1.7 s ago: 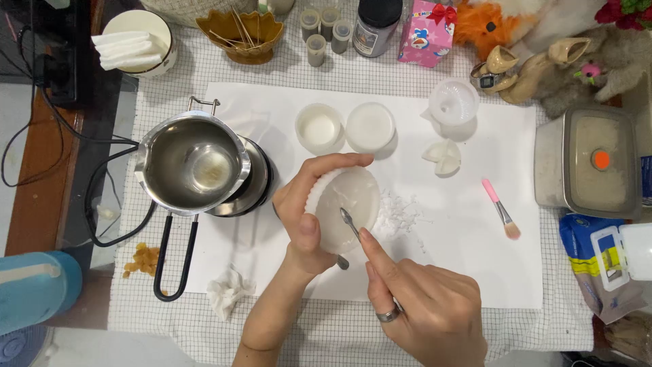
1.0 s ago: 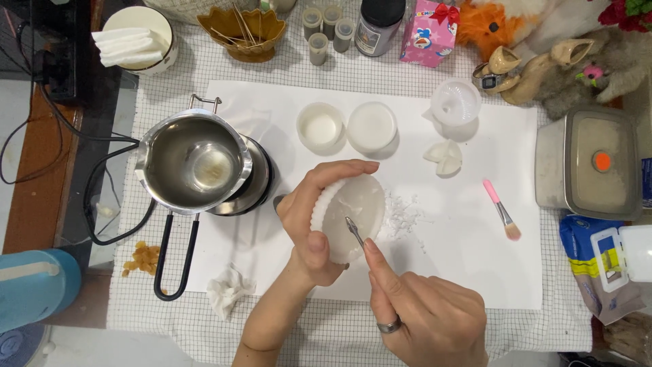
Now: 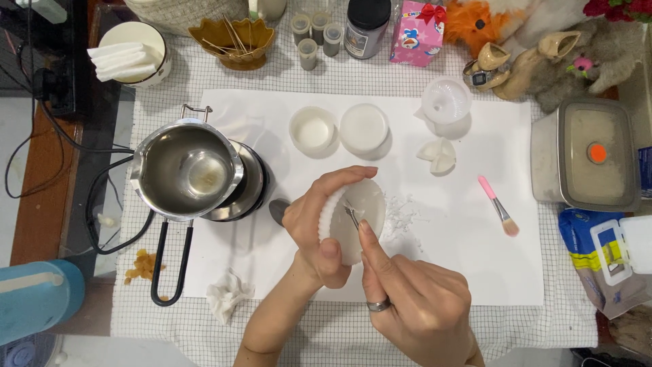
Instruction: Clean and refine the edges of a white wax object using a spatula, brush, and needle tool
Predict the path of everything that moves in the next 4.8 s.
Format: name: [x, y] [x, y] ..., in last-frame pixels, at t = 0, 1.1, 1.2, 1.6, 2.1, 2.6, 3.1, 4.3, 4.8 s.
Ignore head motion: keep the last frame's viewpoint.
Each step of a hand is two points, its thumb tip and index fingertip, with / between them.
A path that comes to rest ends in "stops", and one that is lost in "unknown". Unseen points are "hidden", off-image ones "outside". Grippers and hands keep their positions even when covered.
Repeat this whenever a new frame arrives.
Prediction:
round white wax piece with ridged edge: [352, 219] [337, 223] [330, 216] [328, 216] [326, 215] [334, 219] [340, 220] [349, 225] [348, 215]
long thin metal spatula: [385, 275] [404, 269] [411, 278] [378, 279] [374, 280] [379, 283] [381, 280] [381, 274] [380, 263]
left hand: [330, 240]/[360, 179] [297, 224]/[349, 177] [293, 224]/[341, 171] [300, 237]/[334, 178] [305, 238]/[336, 176] [304, 237]/[344, 181] [316, 237]/[350, 181] [319, 241]/[355, 185] [322, 224]/[359, 173]
right hand: [380, 249]/[365, 230] [388, 248]/[384, 224] [390, 253]/[383, 236] [373, 258]/[359, 242] [370, 261]/[354, 242] [378, 260]/[360, 245] [381, 259]/[363, 244] [369, 252]/[362, 235] [371, 236]/[362, 218]

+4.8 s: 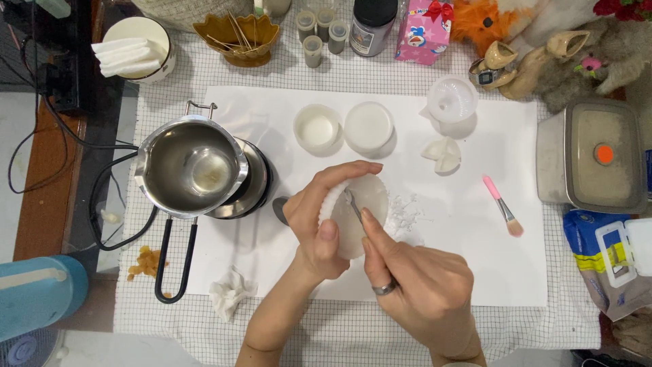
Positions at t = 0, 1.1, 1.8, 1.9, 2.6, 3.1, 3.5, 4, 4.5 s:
round white wax piece with ridged edge: [354, 215] [346, 215] [349, 214] [350, 215] [363, 188] [352, 215] [369, 215] [397, 237] [404, 265]
long thin metal spatula: [385, 263] [519, 227] [502, 251] [497, 253] [491, 252] [479, 245] [647, 252] [545, 311] [568, 318]
left hand: [328, 224]/[365, 173] [314, 186]/[377, 178] [320, 185]/[379, 179] [320, 185]/[379, 178] [393, 244]/[340, 115] [375, 279]/[341, 143] [394, 268]/[348, 153] [415, 270]/[412, 187] [414, 316]/[430, 203]
right hand: [376, 236]/[367, 218] [495, 209]/[488, 185] [447, 216]/[444, 211] [452, 217]/[444, 219] [436, 216]/[417, 190] [502, 226]/[492, 197] outside/[626, 234] [460, 299]/[455, 259] [497, 300]/[450, 287]

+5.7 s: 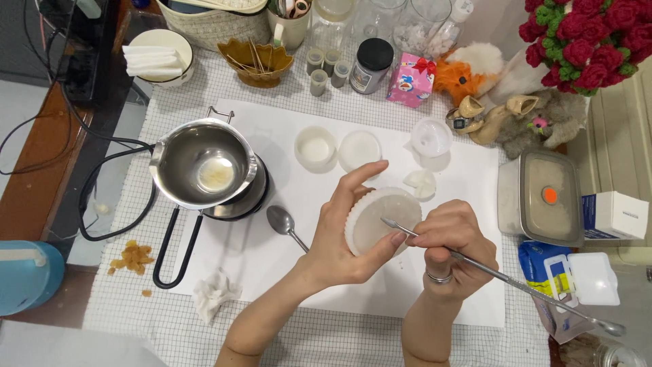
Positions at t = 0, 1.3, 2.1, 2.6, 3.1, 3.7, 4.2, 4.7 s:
round white wax piece with ridged edge: [383, 222] [381, 217] [376, 214] [372, 212] [382, 220] [376, 209] [361, 192] [370, 191]
long thin metal spatula: [487, 270] [488, 257] [480, 263] [474, 263] [489, 263] [439, 273] [507, 246] [453, 230]
left hand: [399, 235]/[382, 163] [401, 227]/[378, 168] [400, 224]/[390, 177] [396, 223]/[391, 186] [415, 231]/[405, 191] [351, 175]/[378, 161] [358, 181]/[359, 154] [366, 186]/[360, 155]
right hand: [432, 259]/[414, 244] [430, 239]/[411, 237] [414, 247]/[404, 232] [405, 246]/[398, 232] [422, 248]/[414, 233] [388, 244]/[385, 237] [502, 217]/[498, 204] [453, 227]/[456, 217]

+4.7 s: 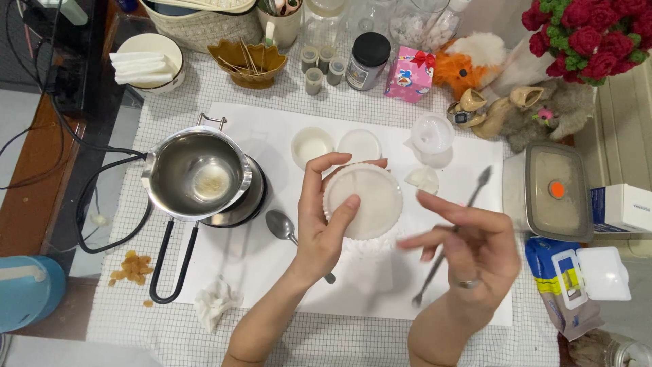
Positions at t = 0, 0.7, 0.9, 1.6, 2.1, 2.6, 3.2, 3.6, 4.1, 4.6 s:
long thin metal spatula: [451, 238] [392, 266] [391, 266] [392, 267] [389, 267] [386, 267] [382, 270] [381, 267] [378, 265] [379, 260]
left hand: [358, 196]/[351, 162] [380, 218]/[351, 163] [378, 214]/[357, 160] [380, 214]/[367, 165] [377, 210]/[365, 169] [373, 209]/[369, 176] [372, 207]/[367, 177] [371, 205]/[368, 180] [366, 202]/[366, 177] [365, 200]/[365, 176]
right hand: [452, 234]/[455, 223] [386, 259]/[389, 244] [383, 257]/[384, 242] [384, 254]/[383, 249] [381, 252]/[378, 250] [378, 248]/[375, 243] [386, 260]/[375, 249] [385, 258]/[373, 245] [378, 251]/[370, 240] [377, 246]/[368, 238]

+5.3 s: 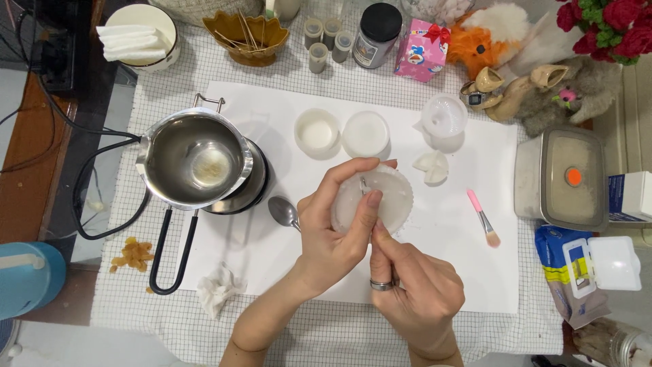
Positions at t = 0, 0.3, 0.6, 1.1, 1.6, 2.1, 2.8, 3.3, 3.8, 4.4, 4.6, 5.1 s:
round white wax piece with ridged edge: [372, 201] [372, 201] [370, 205] [354, 191] [367, 188] [372, 193] [372, 202] [354, 228] [364, 265] [318, 274] [313, 279] [314, 282]
long thin metal spatula: [388, 253] [388, 251] [394, 252] [406, 244] [408, 260] [404, 256] [402, 250] [402, 275] [393, 309] [388, 292] stops
left hand: [375, 192]/[375, 166] [376, 192]/[375, 166] [377, 193]/[377, 171] [379, 191]/[357, 151] [378, 202]/[368, 146] [384, 196]/[377, 152] [384, 191]/[383, 166] [380, 217]/[388, 207] [383, 244]/[393, 238] [313, 261]/[322, 247] [308, 265]/[315, 251] [308, 267]/[315, 254]
right hand: [383, 235]/[378, 230] [385, 231]/[380, 229] [389, 230]/[383, 226] [396, 226]/[400, 215] [395, 243]/[387, 229] [394, 234]/[389, 221] [392, 226]/[388, 215] [393, 256]/[380, 235] [380, 293]/[380, 276] [382, 276]/[383, 262] [378, 276]/[379, 262] [376, 277]/[377, 265]

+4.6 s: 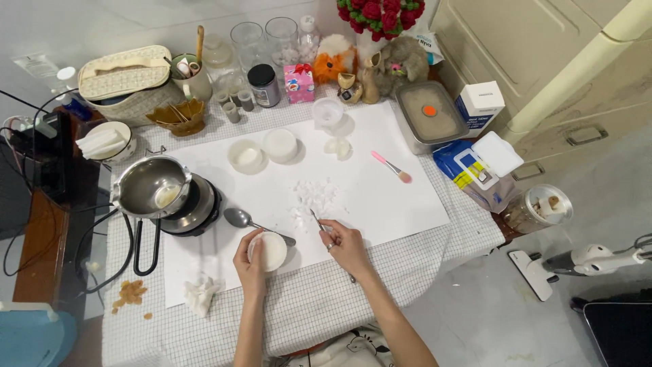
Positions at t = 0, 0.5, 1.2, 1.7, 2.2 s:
round white wax piece with ridged edge: [268, 251] [270, 253] [267, 254] [279, 231] [299, 198]
long thin metal spatula: [332, 245] [331, 246] [335, 246] [320, 229] [322, 197]
left hand: [258, 239]/[261, 229] [260, 242]/[263, 232] [259, 244]/[258, 234] [259, 219]/[273, 204] [220, 274]/[211, 258]
right hand: [322, 234]/[318, 224] [321, 236]/[317, 227] [327, 236]/[326, 225] [299, 219]/[295, 210] [303, 187]/[302, 190]

